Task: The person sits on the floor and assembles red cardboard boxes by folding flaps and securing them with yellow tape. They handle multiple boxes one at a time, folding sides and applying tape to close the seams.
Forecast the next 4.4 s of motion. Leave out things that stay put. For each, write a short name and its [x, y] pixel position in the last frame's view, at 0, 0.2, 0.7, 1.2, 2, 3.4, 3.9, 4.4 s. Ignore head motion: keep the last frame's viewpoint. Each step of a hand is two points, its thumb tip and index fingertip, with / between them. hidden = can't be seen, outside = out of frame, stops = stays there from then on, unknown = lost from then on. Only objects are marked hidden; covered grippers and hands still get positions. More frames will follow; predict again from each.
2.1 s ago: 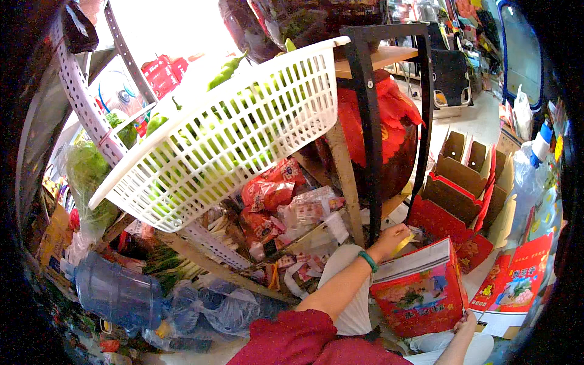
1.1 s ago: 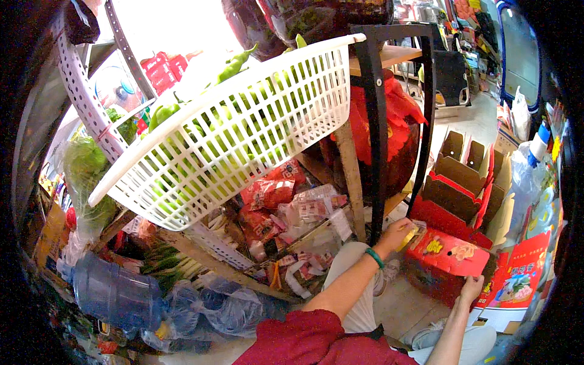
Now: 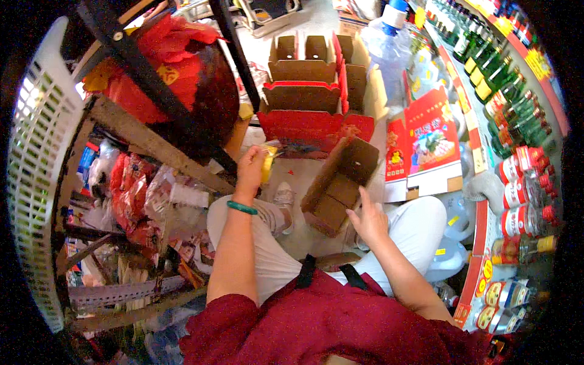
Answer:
yellow tape roll: [267, 164] [267, 165] [261, 158] [242, 147] [261, 140] [276, 134] [288, 134] [290, 134]
assembled red cardboard box: [340, 185] [343, 184] [337, 177] [308, 150] [306, 149] [305, 121] stops
left hand: [264, 151]/[268, 154] [264, 152]/[267, 155] [257, 145]/[260, 147] [241, 139]/[243, 141] [260, 135]/[262, 137] [272, 131]/[275, 132] [287, 127]/[289, 129] [290, 123]/[292, 129]
right hand: [350, 211]/[363, 191] [359, 197]/[371, 184] [360, 184]/[357, 188] [310, 162]/[307, 160] [311, 178]/[309, 176] [353, 155]/[352, 157] [449, 174]/[459, 170] [451, 180]/[456, 178]

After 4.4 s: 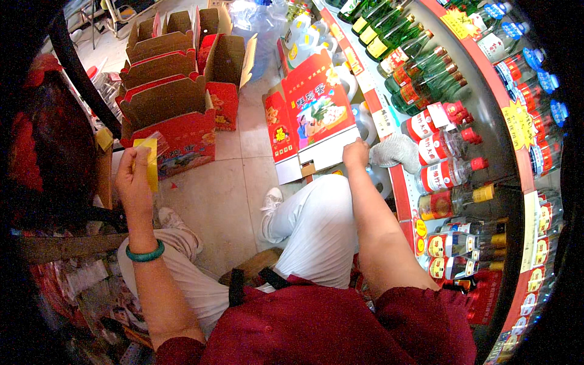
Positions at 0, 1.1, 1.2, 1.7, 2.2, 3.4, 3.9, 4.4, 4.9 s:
yellow tape roll: [146, 162] [149, 163] [149, 163] [148, 163] [148, 166] [187, 180] [193, 183] [201, 176] [205, 172]
red printed cardboard box with white flaps: [310, 119] [300, 115] [300, 114] [291, 112] [286, 127] [291, 178] [238, 195] [224, 178] [223, 181]
left hand: [142, 149]/[147, 154] [146, 149]/[150, 155] [146, 148]/[150, 154] [145, 149]/[148, 156] [144, 152]/[149, 155] [197, 167]/[192, 163] [205, 170]/[197, 166] [220, 172]/[202, 161] [223, 169]/[206, 156]
right hand: [351, 146]/[356, 141] [333, 141]/[343, 138] [331, 142]/[340, 141] [317, 147]/[319, 144] [335, 99]/[334, 113] [306, 201]/[305, 195] [254, 155]/[258, 161] [232, 168]/[225, 164] [227, 166]/[221, 163]

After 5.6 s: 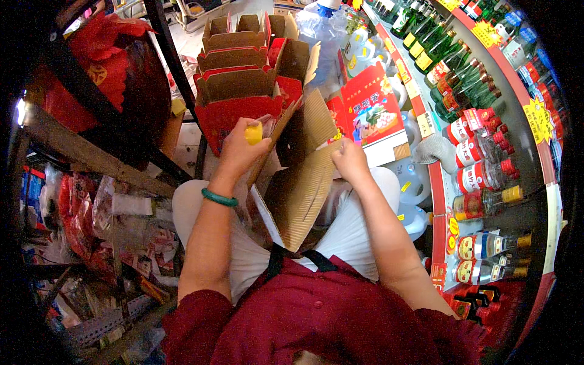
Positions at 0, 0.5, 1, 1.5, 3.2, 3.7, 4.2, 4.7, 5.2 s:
yellow tape roll: [253, 135] [233, 155] [245, 166] [247, 167] [250, 166] [252, 169] [252, 167] [248, 167] [265, 172]
red printed cardboard box with white flaps: [290, 169] [287, 164] [299, 161] [303, 163] [302, 173] [300, 173] stops
left hand: [268, 141]/[255, 125] [244, 159]/[234, 145] [257, 172]/[248, 157] [259, 172]/[251, 159] [266, 166]/[254, 154] [267, 169]/[257, 156] [267, 170]/[256, 156] [265, 168]/[252, 155] [281, 175]/[268, 162]
right hand: [334, 150]/[340, 148] [342, 129]/[346, 131] [342, 121]/[348, 120] [335, 111]/[332, 93] [308, 229]/[297, 206] [308, 180]/[302, 169] [299, 187]/[281, 174] [324, 170]/[336, 143] [302, 174]/[318, 153]

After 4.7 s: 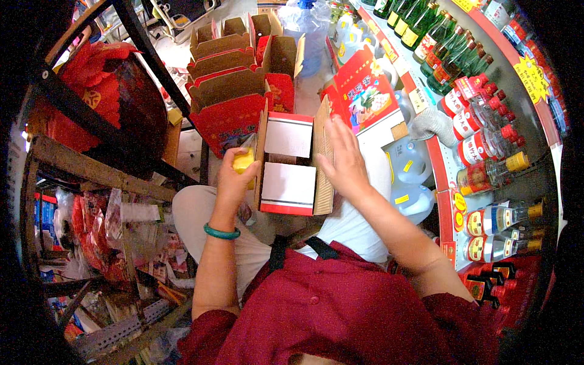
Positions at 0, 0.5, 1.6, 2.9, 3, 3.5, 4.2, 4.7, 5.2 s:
yellow tape roll: [244, 164] [260, 166] [253, 167] [202, 164] [213, 173] [233, 184] [244, 184] [239, 171] [228, 167]
left hand: [259, 163]/[246, 152] [275, 168]/[262, 157] [266, 162]/[255, 158] [198, 143]/[196, 150] [210, 147]/[209, 159] [235, 157]/[237, 167] [248, 163]/[247, 171] [236, 161]/[239, 163] [221, 156]/[223, 155]
right hand: [316, 158]/[325, 130] [297, 165]/[311, 142] [299, 163]/[313, 139] [281, 168]/[280, 137] [272, 170]/[274, 136] [257, 162]/[255, 137] [253, 154]/[256, 149] [247, 203]/[242, 189] [275, 188]/[275, 164]

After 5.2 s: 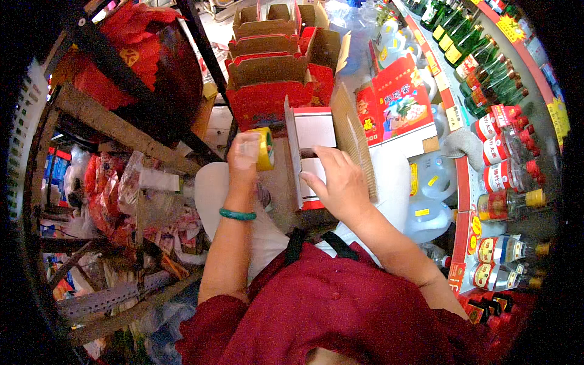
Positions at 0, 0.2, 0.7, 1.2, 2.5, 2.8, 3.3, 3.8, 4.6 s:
yellow tape roll: [260, 150] [251, 140] [275, 149] [292, 146] [227, 126] [232, 116] [245, 109] stops
red printed cardboard box with white flaps: [322, 153] [322, 153] [313, 152] [312, 152] [307, 150] [307, 148] [308, 146] [310, 147] [308, 151]
left hand: [256, 137]/[257, 136] [250, 128]/[251, 127] [280, 136]/[280, 133] [300, 137]/[298, 135] [225, 109]/[221, 108] [233, 99]/[230, 100] [254, 101]/[246, 99] [260, 102]/[250, 103] [259, 106]/[247, 105]
right hand: [309, 178]/[314, 154] [347, 165]/[366, 133] [332, 153]/[353, 128] [310, 155]/[330, 138] [332, 136]/[314, 123] [324, 142]/[317, 124] [322, 130]/[319, 120] [322, 137]/[318, 129] [290, 147]/[297, 128]

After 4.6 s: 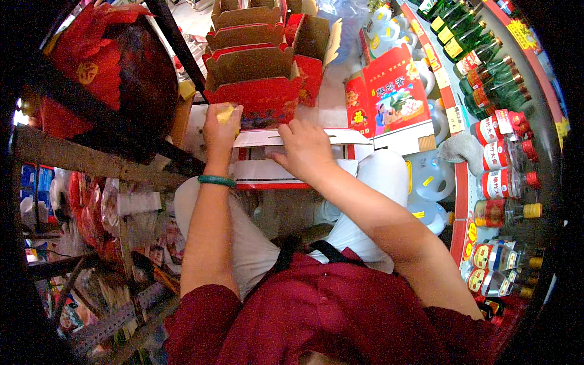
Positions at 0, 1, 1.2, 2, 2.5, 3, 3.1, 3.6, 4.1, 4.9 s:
yellow tape roll: [225, 116] [227, 114] [221, 119] [216, 131] [218, 130] [226, 122] [243, 129] [265, 147] [271, 151] [245, 159]
left hand: [240, 108]/[228, 107] [249, 112]/[234, 109] [244, 117]/[228, 113] [239, 122]/[225, 119] [237, 125]/[227, 122] [227, 114]/[228, 114] [240, 111]/[244, 111] [284, 123]/[277, 134] [291, 137]/[278, 143] [253, 161]/[252, 137]
right hand: [277, 155]/[285, 134] [274, 148]/[278, 127] [292, 161]/[292, 132] [295, 183]/[297, 149] [290, 158]/[295, 128] [292, 154]/[290, 143] [293, 152]/[291, 141] [302, 144]/[310, 123] [317, 131]/[315, 133] [320, 133]/[318, 136]

